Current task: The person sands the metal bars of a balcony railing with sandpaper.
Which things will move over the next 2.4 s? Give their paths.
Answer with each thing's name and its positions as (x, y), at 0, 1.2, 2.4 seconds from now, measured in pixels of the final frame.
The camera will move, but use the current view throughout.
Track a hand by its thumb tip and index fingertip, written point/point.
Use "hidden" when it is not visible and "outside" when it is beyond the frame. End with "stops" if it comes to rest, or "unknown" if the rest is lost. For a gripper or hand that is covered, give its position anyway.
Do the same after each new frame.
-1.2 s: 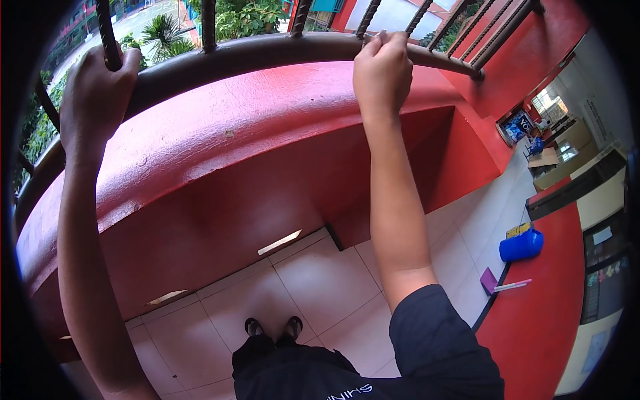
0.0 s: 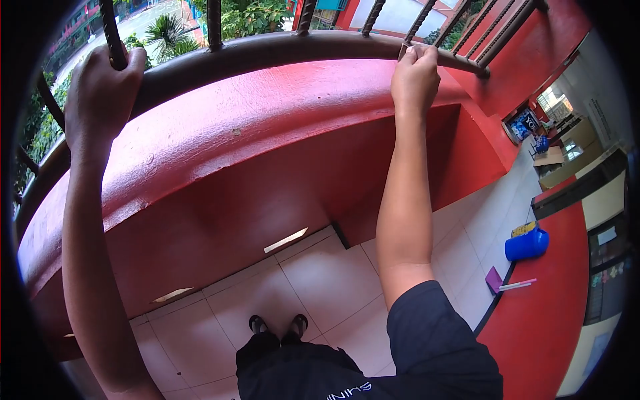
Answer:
folded piece of brown sandpaper: (406, 50) (410, 176) (341, 40)
right hand: (403, 41)/(403, 44) (406, 179)/(404, 180) (331, 36)/(349, 46)

